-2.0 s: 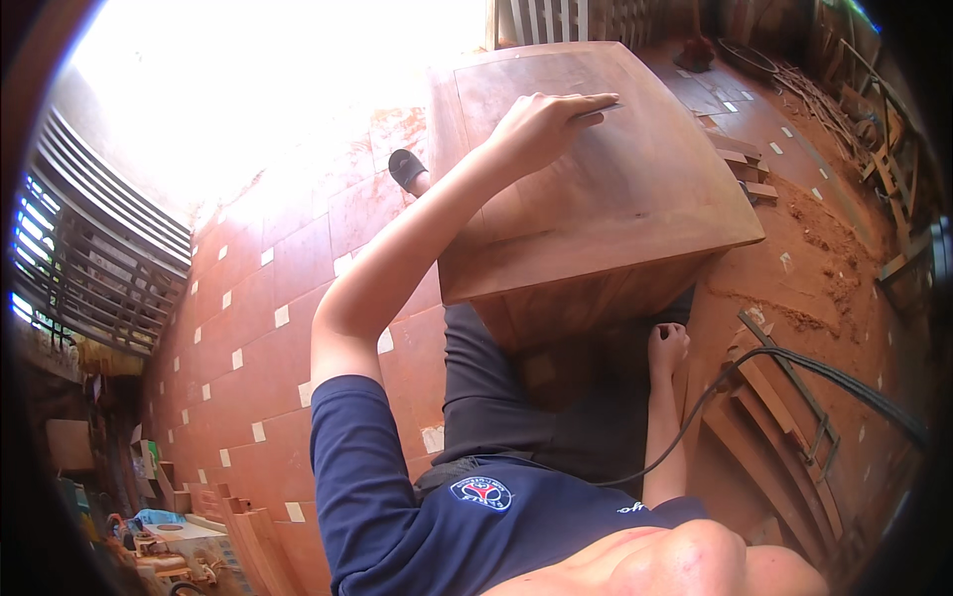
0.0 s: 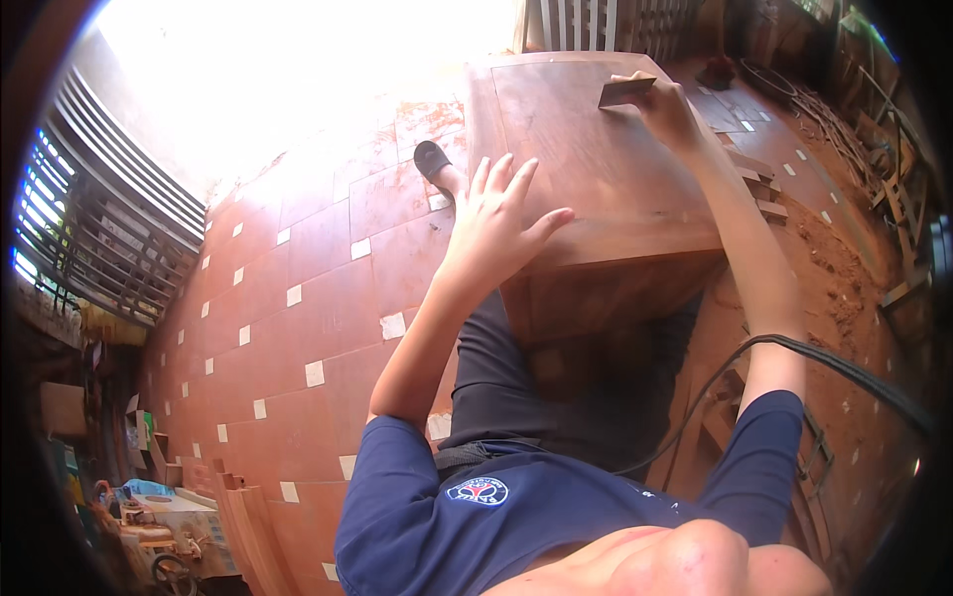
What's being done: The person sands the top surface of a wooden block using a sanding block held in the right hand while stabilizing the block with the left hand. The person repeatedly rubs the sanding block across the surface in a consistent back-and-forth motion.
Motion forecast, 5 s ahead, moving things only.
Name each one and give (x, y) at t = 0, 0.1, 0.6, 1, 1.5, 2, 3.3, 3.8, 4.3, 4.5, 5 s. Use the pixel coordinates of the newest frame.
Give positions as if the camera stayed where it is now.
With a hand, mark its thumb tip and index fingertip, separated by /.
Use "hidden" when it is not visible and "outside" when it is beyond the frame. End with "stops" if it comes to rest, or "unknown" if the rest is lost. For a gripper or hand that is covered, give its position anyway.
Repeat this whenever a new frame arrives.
flat gray rectangular scraper card: (625, 92) (629, 114) (694, 129) (604, 104) (685, 141) (649, 157) (699, 159) (597, 141) (681, 149) (601, 94) (671, 251)
left hand: (562, 207)/(532, 154) (558, 209)/(528, 161) (540, 195)/(522, 160) (535, 194)/(513, 157) (536, 198)/(524, 152) (539, 198)/(534, 155) (541, 196)/(525, 148) (526, 193)/(515, 151) (526, 192)/(516, 158) (526, 190)/(516, 161) (527, 194)/(520, 167)
right hand: (629, 88)/(624, 86) (636, 111)/(634, 109) (662, 139)/(649, 124) (609, 111)/(593, 100) (671, 158)/(659, 146) (654, 158)/(622, 138) (694, 163)/(689, 155) (624, 134)/(593, 119) (654, 147)/(630, 137) (610, 97)/(587, 88) (676, 232)/(648, 219)

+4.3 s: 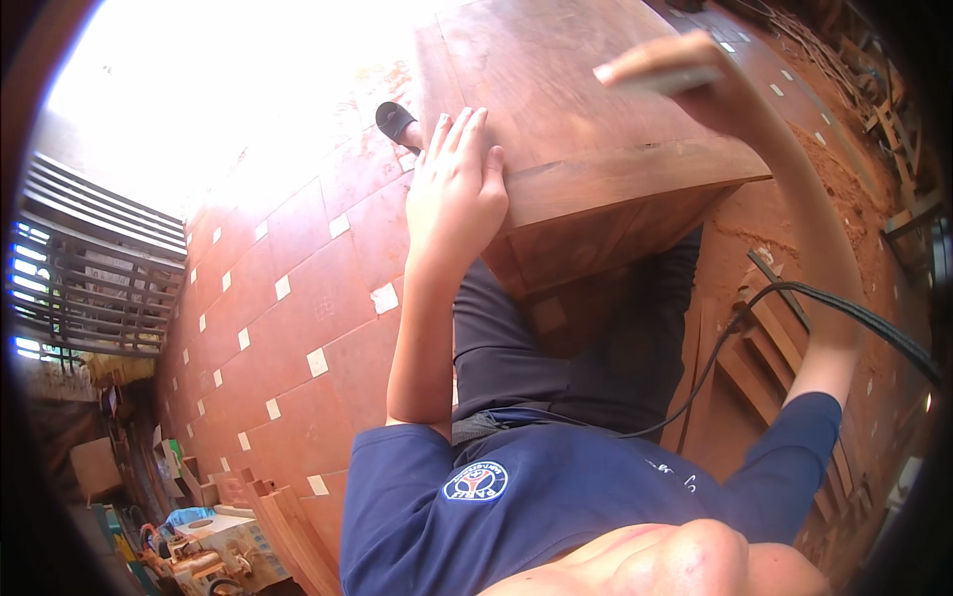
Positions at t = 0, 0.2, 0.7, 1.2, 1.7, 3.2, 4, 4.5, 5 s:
flat gray rectangular scraper card: (666, 82) (562, 30) (668, 202) (569, 48) (624, 145) (600, 31) (666, 120) (572, 45) (695, 125)
right hand: (633, 83)/(603, 74) (574, 32)/(546, 25) (670, 180)/(636, 168) (598, 41)/(557, 34) (643, 122)/(605, 107) (604, 44)/(606, 38) (662, 134)/(648, 113) (583, 45)/(550, 34) (677, 130)/(667, 111)

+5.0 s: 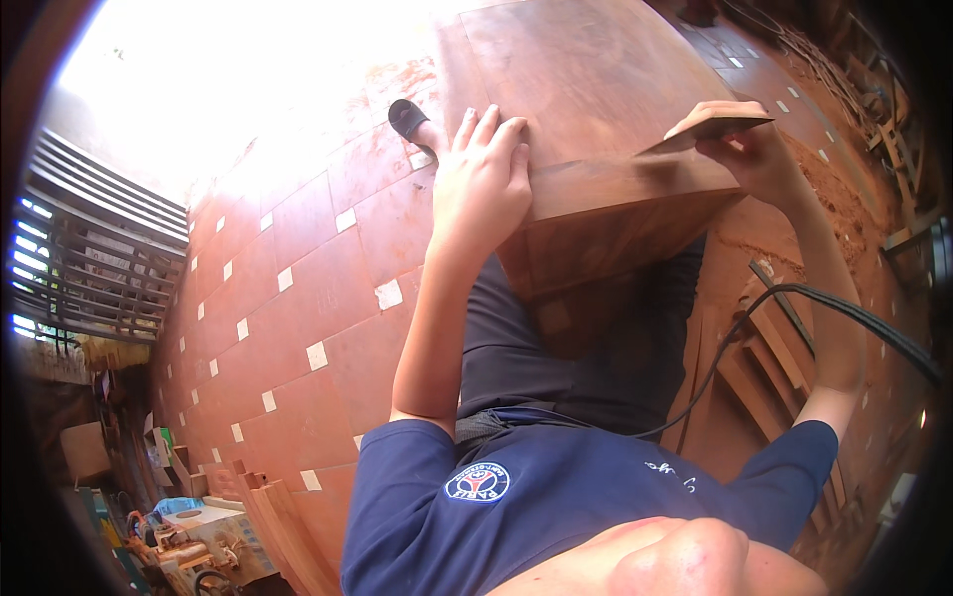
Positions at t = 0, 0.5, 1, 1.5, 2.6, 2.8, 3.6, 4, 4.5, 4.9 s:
flat gray rectangular scraper card: (706, 133) (592, 27) (697, 128) (598, 39) (583, 35) (602, 77) (591, 35) (714, 175) (590, 36) (667, 162)
left hand: (516, 148)/(512, 121) (513, 145)/(513, 120) (518, 148)/(514, 122) (528, 149)/(513, 122) (538, 150)/(516, 125) (530, 151)/(509, 126) (531, 151)/(510, 121) (536, 155)/(510, 122) (534, 151)/(511, 118) (538, 158)/(509, 125)
right hand: (689, 137)/(680, 119) (602, 36)/(575, 22) (684, 137)/(677, 121) (608, 48)/(586, 33) (600, 36)/(570, 23) (611, 74)/(585, 62) (606, 41)/(584, 27) (694, 162)/(677, 157) (605, 44)/(579, 29) (676, 145)/(642, 131)

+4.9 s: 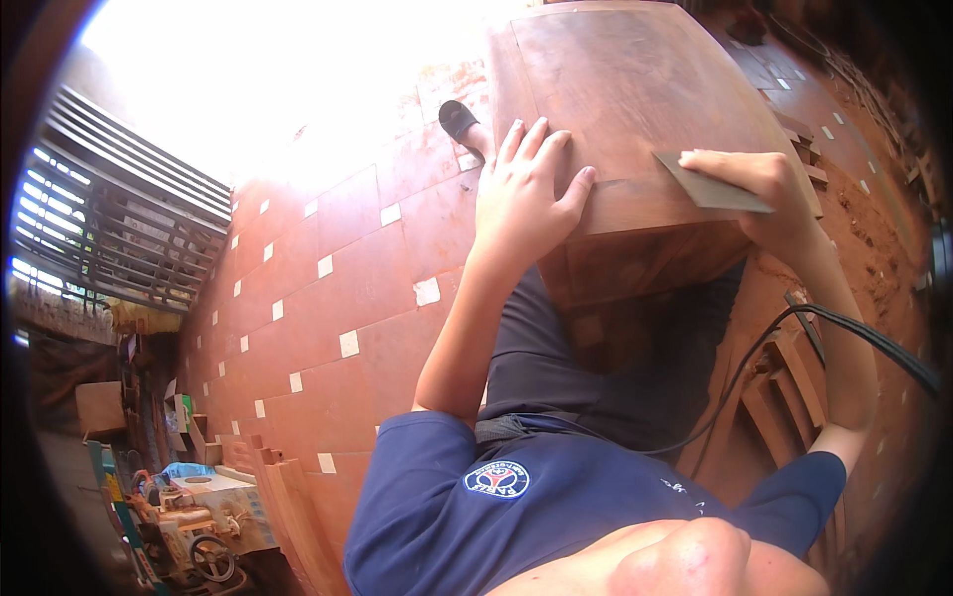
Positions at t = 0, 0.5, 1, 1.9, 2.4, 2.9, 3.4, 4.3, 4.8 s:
flat gray rectangular scraper card: (712, 188) (651, 49) (764, 161) (737, 165) (645, 59) (725, 175) (632, 73) (641, 41) (686, 85)
right hand: (722, 171)/(689, 154) (663, 54)/(640, 40) (746, 161)/(735, 146) (738, 170)/(722, 153) (667, 68)/(640, 51) (740, 176)/(724, 160) (665, 80)/(643, 66) (662, 53)/(648, 43) (691, 80)/(675, 68)

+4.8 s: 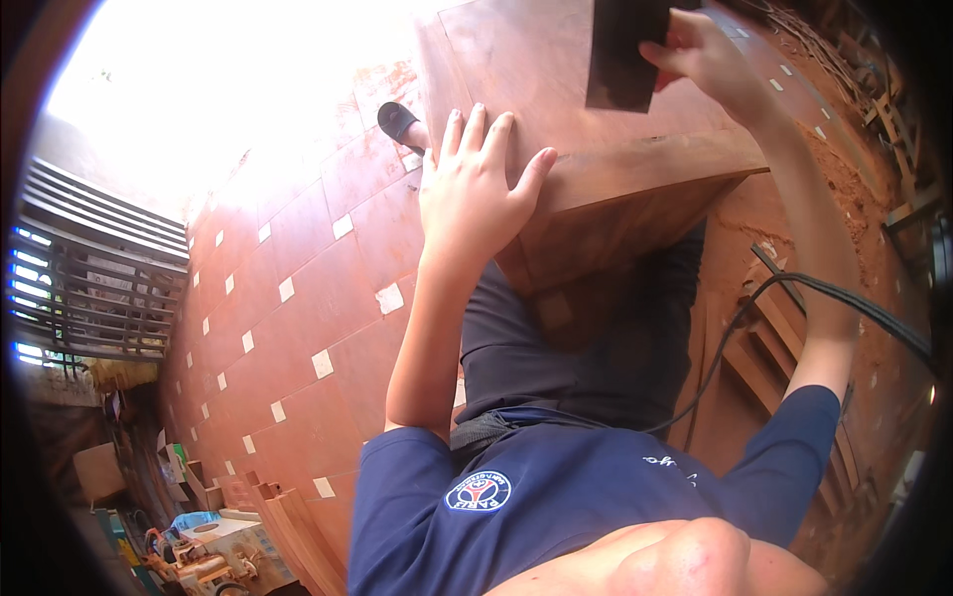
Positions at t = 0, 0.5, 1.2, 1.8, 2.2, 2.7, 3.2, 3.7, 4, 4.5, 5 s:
flat gray rectangular scraper card: (625, 52) (548, 67) (574, 1) (686, 103) (569, 16) (681, 79) (564, 32) (659, 44) (594, 10) (670, 85) (579, 37)
left hand: (543, 156)/(496, 116) (539, 157)/(498, 118) (542, 158)/(505, 122) (542, 157)/(501, 118) (543, 152)/(507, 114) (543, 155)/(504, 117) (532, 154)/(498, 122) (691, 475)/(674, 462) (714, 502)/(684, 512) (731, 466)/(692, 520) (704, 440)/(656, 501)
right hand: (630, 46)/(612, 36) (593, 59)/(556, 47) (582, 13)/(574, 8) (683, 102)/(675, 101) (577, 22)/(560, 9) (679, 85)/(658, 69) (591, 34)/(565, 23) (666, 50)/(656, 46) (609, 12)/(606, 1) (671, 88)/(652, 77) (594, 44)/(582, 36)

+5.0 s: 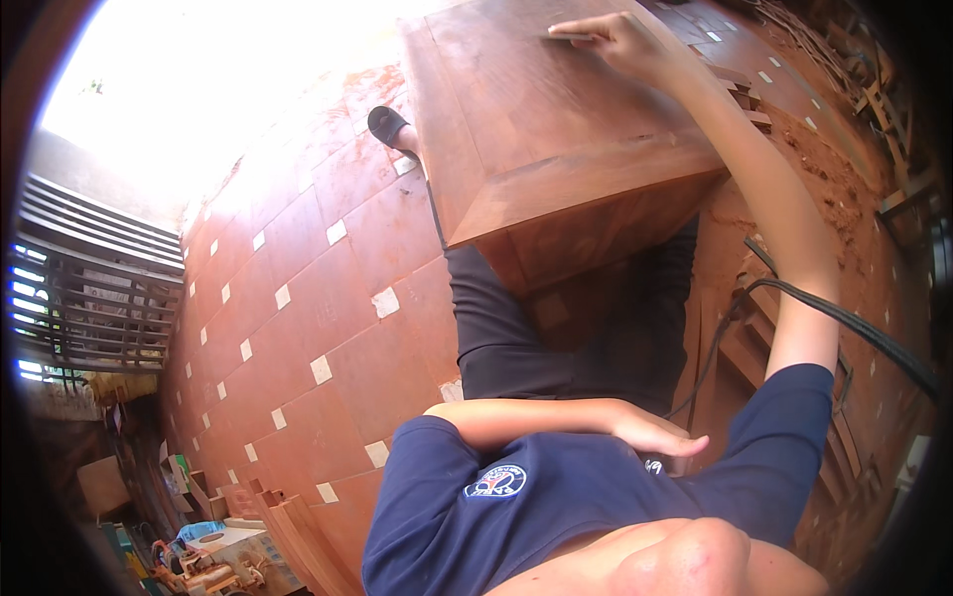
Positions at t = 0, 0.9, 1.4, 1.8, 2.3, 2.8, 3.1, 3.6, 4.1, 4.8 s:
flat gray rectangular scraper card: (570, 37) (568, 22) outside (568, 60) (583, 5) (598, 88) (685, 85) (572, 52) (600, 21) (637, 124)
left hand: (702, 436)/(656, 497) (418, 28)/(418, 41) (430, 27)/(422, 38) (423, 29)/(415, 38) (424, 35)/(415, 42) (433, 32)/(421, 37) (435, 32)/(423, 37) (425, 33)/(411, 36) (422, 34)/(407, 35) (426, 29)/(408, 27)
right hand: (585, 44)/(574, 37) (586, 25)/(558, 15) (631, 12)/(620, 6) (603, 58)/(562, 44) (612, 8)/(601, 10) (614, 87)/(583, 69) (648, 81)/(627, 77) (592, 52)/(555, 40) (620, 33)/(610, 31) (638, 119)/(611, 104)

